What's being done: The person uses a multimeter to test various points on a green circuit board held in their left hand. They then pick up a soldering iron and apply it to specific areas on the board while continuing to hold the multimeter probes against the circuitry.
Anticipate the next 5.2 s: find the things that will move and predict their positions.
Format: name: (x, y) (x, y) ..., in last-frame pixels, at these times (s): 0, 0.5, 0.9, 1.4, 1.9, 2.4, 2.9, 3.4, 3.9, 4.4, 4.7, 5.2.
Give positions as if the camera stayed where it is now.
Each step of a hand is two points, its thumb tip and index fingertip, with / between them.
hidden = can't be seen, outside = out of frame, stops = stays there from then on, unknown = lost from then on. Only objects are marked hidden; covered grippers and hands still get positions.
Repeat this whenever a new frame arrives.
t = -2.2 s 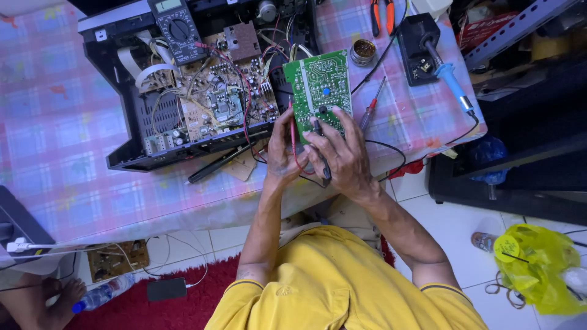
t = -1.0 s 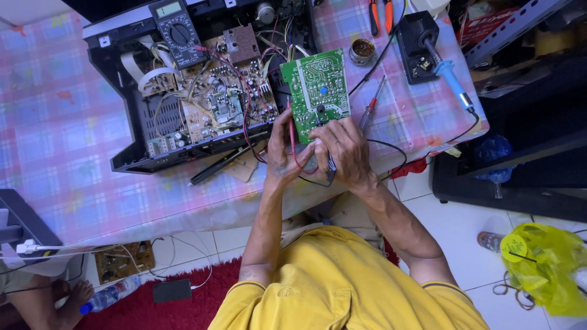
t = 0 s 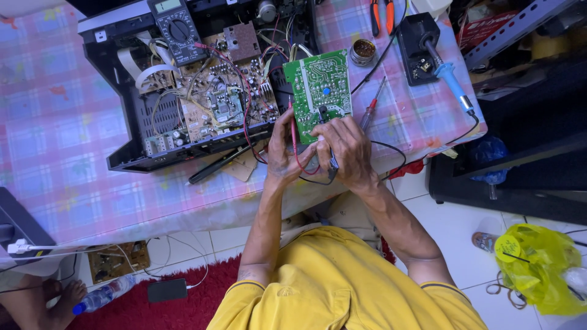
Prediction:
black multimeter probe: (328, 148) (326, 143) (332, 155) (331, 125) (360, 127) (312, 124) (312, 121) (363, 151) (332, 157) (337, 164) (336, 162) (338, 167)
left hand: (316, 143)/(293, 111) (316, 143)/(294, 112) (316, 144)/(294, 110) (322, 144)/(295, 108) (322, 143)/(295, 108) (321, 143)/(296, 111) (325, 141)/(298, 113) (321, 143)/(293, 107) (306, 149)/(291, 110) (301, 143)/(289, 107) stops
right hand: (321, 136)/(314, 136) (319, 136)/(313, 134) (325, 144)/(317, 145) (320, 110)/(313, 104) (342, 118)/(339, 114) (299, 115)/(301, 116) (289, 111)/(294, 107) (350, 147)/(343, 141) (321, 147)/(316, 142) (323, 159)/(323, 153) (321, 152)/(321, 148) (320, 160)/(321, 155)

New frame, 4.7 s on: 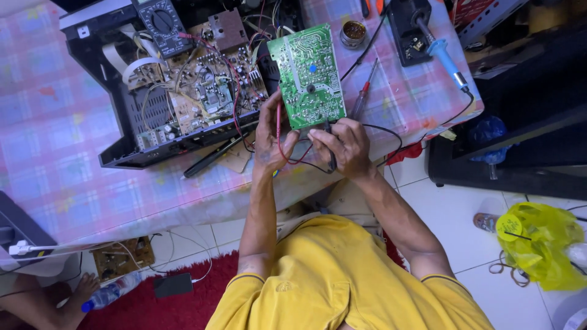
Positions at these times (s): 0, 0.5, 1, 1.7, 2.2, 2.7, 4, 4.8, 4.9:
green circuit board: (308, 77) (309, 76) (307, 77) (308, 76) (306, 73) (308, 78) (340, 64) (355, 60) (356, 60)
red multimeter probe: (279, 116) (278, 114) (281, 116) (282, 115) (281, 114) (283, 116) (346, 113) (298, 64) (303, 67)
black multimeter probe: (330, 147) (333, 151) (356, 135) (354, 134) (349, 133) (357, 139) (372, 102) (384, 86) (385, 87)
left hand: (298, 129)/(281, 92) (298, 129)/(281, 93) (308, 128)/(281, 92) (307, 128)/(279, 93) (310, 126)/(280, 92) (311, 129)/(281, 96) (354, 123)/(365, 101) (313, 72)/(315, 51) (321, 77)/(320, 53)
right hand: (314, 137)/(314, 133) (314, 145)/(314, 140) (338, 122)/(338, 107) (334, 118)/(330, 108) (329, 114)/(325, 106) (338, 119)/(336, 113) (379, 99)/(363, 81) (401, 78)/(370, 74) (403, 78)/(369, 74)

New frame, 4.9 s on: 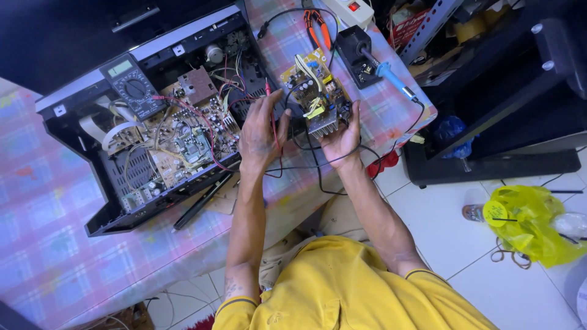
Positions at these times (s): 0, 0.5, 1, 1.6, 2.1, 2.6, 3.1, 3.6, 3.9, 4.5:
green circuit board: (316, 91) (320, 93) (320, 91) (320, 91) (319, 91) (319, 91) (275, 116) (266, 137) (272, 123) (273, 117)
red multimeter probe: (271, 105) (278, 105) (283, 105) (243, 172) (241, 190) (279, 192) (260, 193) (247, 175) (248, 157) (252, 155)
black multimeter probe: (347, 108) (349, 109) (348, 105) (347, 106) (347, 106) (348, 108) (316, 141) (302, 175) (311, 178) (316, 128)
left hand: (288, 111)/(283, 91) (294, 113)/(289, 97) (297, 112)/(295, 97) (264, 172)/(259, 160) (251, 195)/(253, 186) (292, 192)/(292, 187) (279, 196)/(271, 186) (269, 178)/(249, 160) (261, 161)/(250, 143) (287, 159)/(253, 140)
right hand: (360, 98)/(331, 100) (358, 98)/(329, 100) (358, 106)/(334, 101) (355, 108)/(334, 103) (354, 108)/(333, 101) (359, 108)/(334, 101) (296, 143)/(297, 120) (278, 179)/(284, 160) (282, 180)/(294, 162) (291, 126)/(292, 115)

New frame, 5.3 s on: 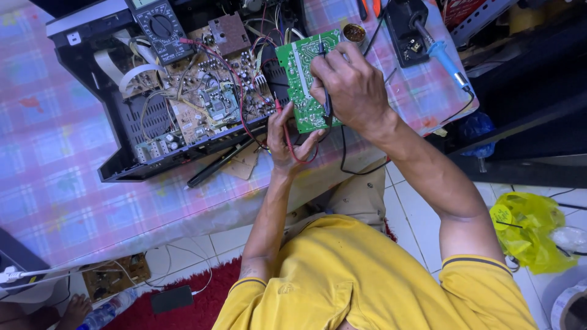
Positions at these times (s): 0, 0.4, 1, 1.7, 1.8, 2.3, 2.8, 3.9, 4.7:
black multimeter probe: (325, 81) (326, 77) (340, 128) (345, 115) (345, 113) (340, 111) (338, 115) (339, 121) (336, 129)
left hand: (322, 131)/(288, 105) (321, 130)/(289, 104) (321, 126)/(286, 96) stops
right hand: (326, 76)/(323, 77) (324, 77)/(326, 69) (324, 117)/(319, 105) (323, 107)/(318, 104) (324, 105)/(319, 102) (320, 106)/(313, 97) (318, 110)/(312, 103) (319, 113)/(313, 107) (316, 114)/(314, 114)

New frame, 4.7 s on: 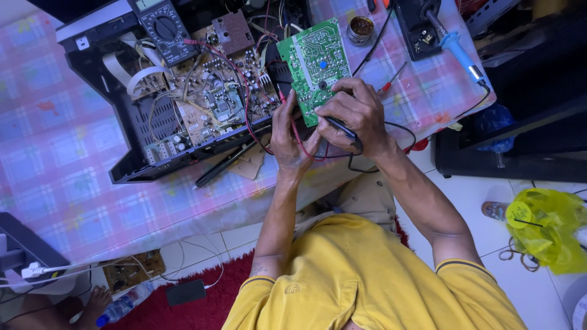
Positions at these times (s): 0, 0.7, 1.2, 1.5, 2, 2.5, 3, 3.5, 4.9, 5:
black multimeter probe: (341, 128) (337, 131) (336, 132) (331, 133) (328, 139) (330, 141) (330, 138) (334, 133) (339, 119) (336, 118)
right hand: (321, 114)/(319, 114) (321, 115)/(316, 114) (319, 119)/(315, 116) (315, 119)/(314, 119) (312, 121)/(309, 121) (316, 122)/(311, 124) (313, 120)/(309, 119) (320, 119)/(316, 118) (319, 110)/(314, 103) (317, 107)/(312, 100)

